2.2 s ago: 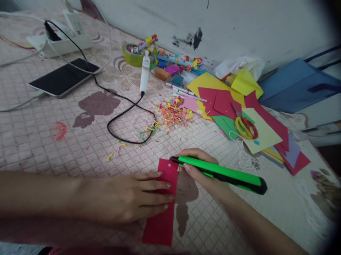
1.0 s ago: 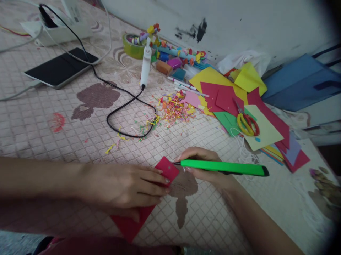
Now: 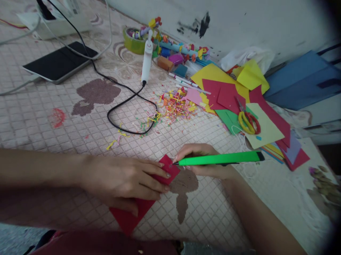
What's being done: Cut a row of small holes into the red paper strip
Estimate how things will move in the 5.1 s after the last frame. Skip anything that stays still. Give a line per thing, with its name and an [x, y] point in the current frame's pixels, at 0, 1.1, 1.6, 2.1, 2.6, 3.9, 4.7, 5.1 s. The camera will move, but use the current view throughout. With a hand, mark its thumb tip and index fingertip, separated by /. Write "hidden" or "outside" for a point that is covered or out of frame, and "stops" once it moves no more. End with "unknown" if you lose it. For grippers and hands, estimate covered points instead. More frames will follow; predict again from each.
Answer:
green utility knife: [220, 159] [227, 174] [226, 176] [226, 175] [225, 176] [226, 177] stops

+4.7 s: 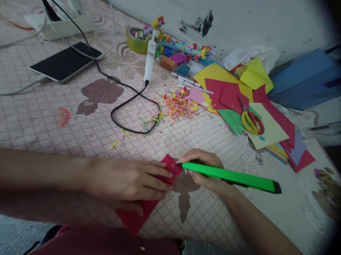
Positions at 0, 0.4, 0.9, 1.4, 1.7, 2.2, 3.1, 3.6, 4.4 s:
red paper strip: [149, 203] [149, 203] [152, 205] [151, 205] [151, 205] [151, 205] [152, 205] [152, 205] [159, 200]
green utility knife: [229, 176] [229, 178] [228, 179] [231, 178] [230, 181] [229, 180] [228, 179] [231, 178] [230, 183]
left hand: [150, 210]/[170, 205] [149, 208]/[168, 201] [152, 212]/[170, 201] [151, 210]/[169, 200] [151, 212]/[170, 200] [151, 211]/[169, 199] [152, 212]/[170, 200] [155, 217]/[171, 198] [155, 218]/[173, 195]

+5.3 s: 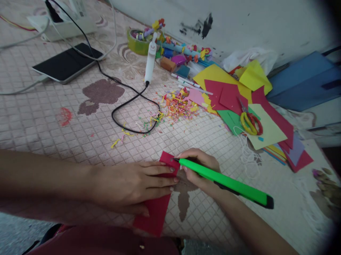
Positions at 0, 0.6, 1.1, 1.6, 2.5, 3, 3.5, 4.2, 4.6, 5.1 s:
red paper strip: [159, 199] [159, 200] [153, 198] [154, 197] [153, 197] [154, 197] [154, 196] [154, 197] [157, 201] [163, 190]
green utility knife: [224, 181] [224, 180] [225, 174] [224, 173] [223, 172] [222, 169] [224, 168] [223, 168] [229, 164] [231, 161]
left hand: [153, 215]/[172, 193] [151, 212]/[173, 193] [154, 208]/[168, 193] [151, 208]/[170, 192] [151, 208]/[172, 195] [151, 207]/[171, 195] [152, 208]/[171, 193] [152, 208]/[169, 192] [153, 208]/[169, 198] [151, 208]/[166, 198]
right hand: [186, 164]/[179, 160] [184, 162]/[178, 161] [185, 162]/[181, 161] [185, 164]/[178, 161] [184, 163]/[178, 160] [184, 164]/[176, 160] [186, 164]/[180, 160] [185, 164]/[179, 160] [190, 156]/[188, 152] [193, 151]/[193, 146]

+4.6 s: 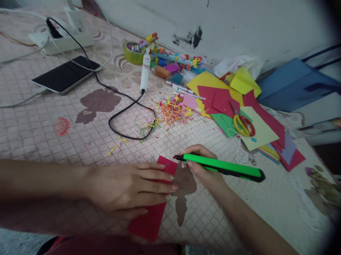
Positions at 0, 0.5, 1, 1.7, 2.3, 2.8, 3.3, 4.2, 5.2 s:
red paper strip: [154, 206] [160, 195] [160, 195] [162, 194] [172, 194] [172, 194] [176, 190] [164, 169] [163, 169]
green utility knife: [222, 166] [224, 163] [222, 177] [218, 179] [219, 177] [229, 170] [240, 163] [212, 183] [207, 181]
left hand: [150, 214]/[167, 202] [148, 213]/[163, 203] [148, 214]/[169, 200] [150, 217]/[153, 209] [142, 222]/[168, 206] [159, 193]/[173, 182] [170, 180]/[185, 171] [141, 200]/[162, 175] [137, 199]/[161, 176]
right hand: [186, 159]/[184, 156] [189, 154]/[188, 150] [185, 160]/[183, 158] [185, 161]/[181, 153] [186, 157]/[183, 151] [193, 151]/[193, 146] [205, 145]/[206, 139] [174, 166]/[166, 162] [171, 164]/[165, 163]

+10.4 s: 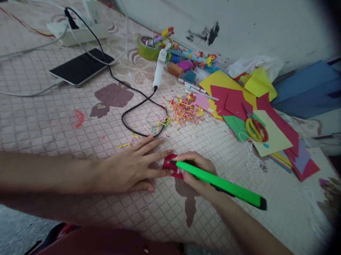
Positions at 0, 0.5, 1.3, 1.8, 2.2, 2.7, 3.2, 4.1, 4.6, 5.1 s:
green utility knife: [220, 183] [220, 183] [225, 176] [220, 184] [220, 183] [219, 178] [219, 180] [219, 181] [221, 178] [220, 177]
left hand: [156, 188]/[173, 173] [156, 189]/[173, 173] [154, 189]/[173, 173] [149, 194]/[173, 174] stops
right hand: [182, 166]/[175, 163] [182, 166]/[176, 163] [186, 162]/[183, 160] [183, 167]/[176, 163] stops

